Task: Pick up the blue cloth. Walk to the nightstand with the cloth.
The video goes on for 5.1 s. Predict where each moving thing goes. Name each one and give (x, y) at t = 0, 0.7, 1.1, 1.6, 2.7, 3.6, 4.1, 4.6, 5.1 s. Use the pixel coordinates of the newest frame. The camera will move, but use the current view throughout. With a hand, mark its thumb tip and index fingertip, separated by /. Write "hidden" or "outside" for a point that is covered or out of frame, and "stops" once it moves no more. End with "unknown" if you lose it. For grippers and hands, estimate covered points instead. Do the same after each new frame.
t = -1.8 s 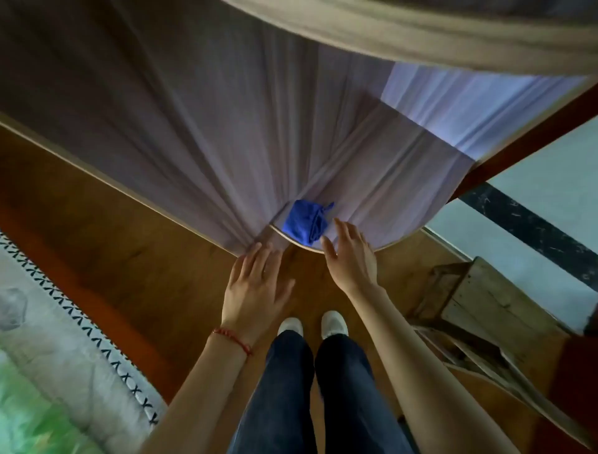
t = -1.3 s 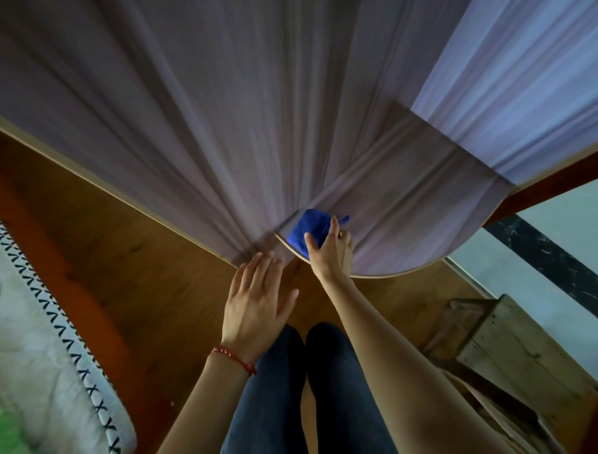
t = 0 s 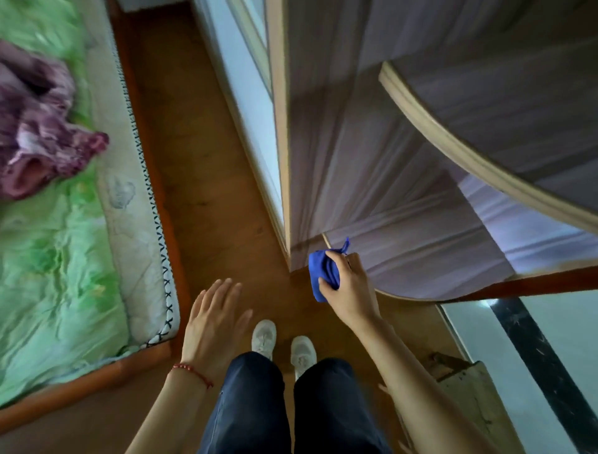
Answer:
blue cloth: (325, 273) (61, 387) outside outside outside hidden hidden outside outside
left hand: (248, 308)/(235, 292) outside outside outside unknown
right hand: (321, 279)/(327, 252) (49, 400)/(35, 365) outside outside unknown

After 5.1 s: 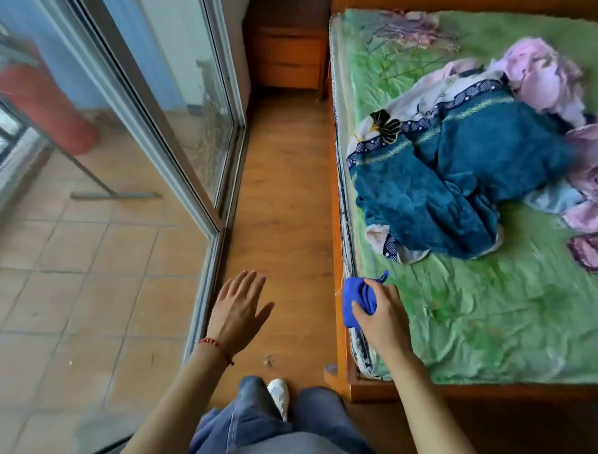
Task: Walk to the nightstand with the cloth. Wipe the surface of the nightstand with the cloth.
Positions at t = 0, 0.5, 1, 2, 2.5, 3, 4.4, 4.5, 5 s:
blue cloth: (360, 300) (341, 205) (332, 95) outside outside outside (326, 21) stops
left hand: (272, 301)/(258, 286) (266, 209)/(256, 204) (270, 99)/(259, 105) outside/(280, 0) outside outside (307, 26)/(304, 24) stops
right hand: (355, 301)/(365, 278) (336, 203)/(345, 187) (329, 94)/(335, 84) outside outside outside (321, 19)/(326, 23) stops

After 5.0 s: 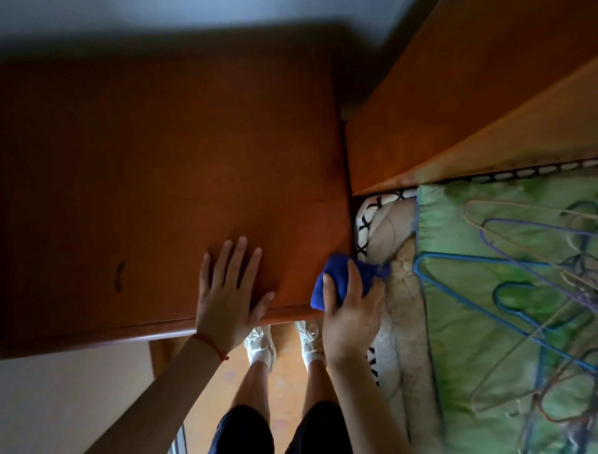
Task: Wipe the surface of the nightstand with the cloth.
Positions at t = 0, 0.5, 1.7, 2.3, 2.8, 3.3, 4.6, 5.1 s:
blue cloth: (342, 282) (329, 229) (312, 163) (317, 87) (313, 64) (277, 66) (294, 145) (300, 220)
left hand: (274, 280)/(255, 246) (263, 238)/(245, 205) (244, 163)/(233, 130) (242, 159)/(237, 128) (242, 160)/(237, 126) (239, 162)/(235, 128) (236, 199)/(228, 165) (246, 254)/(236, 221)
right hand: (327, 272)/(347, 261) (314, 218)/(338, 212) (301, 152)/(331, 154) (304, 75)/(337, 76) (295, 50)/(324, 39) (257, 51)/(287, 39) (272, 138)/(300, 124) (279, 217)/(305, 198)

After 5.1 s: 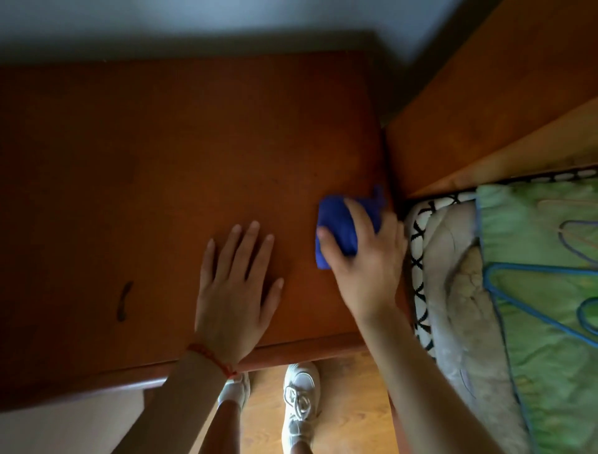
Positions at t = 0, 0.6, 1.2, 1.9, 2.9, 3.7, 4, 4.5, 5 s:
blue cloth: (345, 228) (349, 271) (351, 309) (308, 343) (314, 220) (302, 181) (301, 159) (288, 111) (281, 61)
left hand: (279, 271)/(266, 233) (277, 273)/(260, 237) (263, 321)/(251, 282) (264, 322)/(251, 281) (247, 255)/(230, 218) (247, 199)/(227, 167) (246, 197)/(226, 168) (243, 164)/(222, 135) (244, 136)/(228, 108)
right hand: (321, 225)/(348, 203) (324, 265)/(346, 244) (331, 306)/(357, 279) (281, 344)/(307, 314) (289, 211)/(313, 193) (281, 168)/(307, 160) (281, 153)/(306, 145) (267, 97)/(292, 97) (262, 45)/(287, 52)

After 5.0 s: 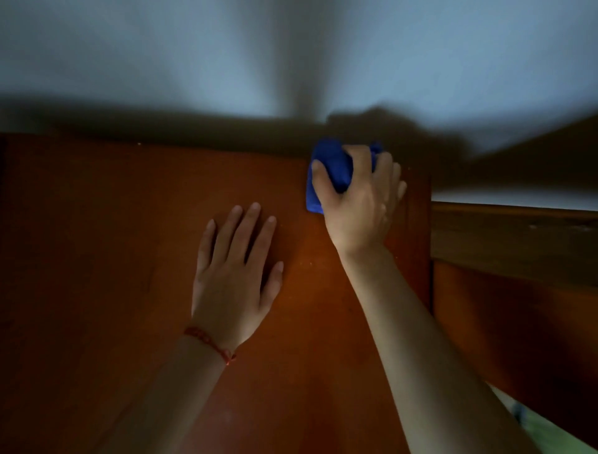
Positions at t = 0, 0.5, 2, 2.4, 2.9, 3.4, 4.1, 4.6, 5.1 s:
blue cloth: (335, 175) (329, 182) (285, 308) (280, 386) (276, 408) outside (237, 446) (232, 417) (236, 330)
left hand: (279, 254)/(266, 213) (273, 254)/(262, 215) (221, 357)/(219, 310) (218, 382)/(213, 332) outside/(203, 401) outside/(148, 419) (167, 429)/(160, 378) (182, 403)/(175, 357) (171, 342)/(167, 296)
right hand: (318, 162)/(342, 162) (313, 172)/(340, 164) (260, 299)/(294, 277) (254, 381)/(287, 353) (250, 408)/(286, 377) outside (210, 447)/(250, 409) (204, 417)/(244, 385) (208, 320)/(249, 293)

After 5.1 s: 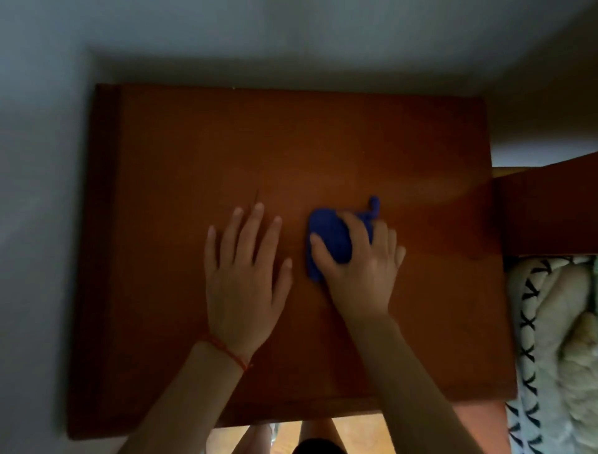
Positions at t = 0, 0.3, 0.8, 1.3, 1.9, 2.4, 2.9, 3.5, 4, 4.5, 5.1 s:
blue cloth: (336, 242) (343, 197) (346, 137) (328, 104) (308, 129) (292, 127) (301, 182) (299, 354) (298, 382) (303, 385) (258, 356)
left hand: (284, 252)/(271, 217) (285, 218)/(272, 188) (285, 214)/(273, 185) (284, 216)/(273, 184) (267, 234)/(256, 202) (266, 242)/(253, 208) (252, 319)/(238, 284) (248, 330)/(235, 293) (224, 390)/(212, 348) (194, 395)/(179, 355) (204, 376)/(186, 339)
right hand: (315, 230)/(340, 212) (322, 191)/(349, 173) (327, 131)/(352, 119) (309, 95)/(331, 81) (286, 120)/(307, 106) (273, 117)/(295, 101) (281, 180)/(307, 161) (274, 351)/(299, 321) (273, 386)/(299, 353) (278, 387)/(307, 355) (233, 354)/(264, 321)

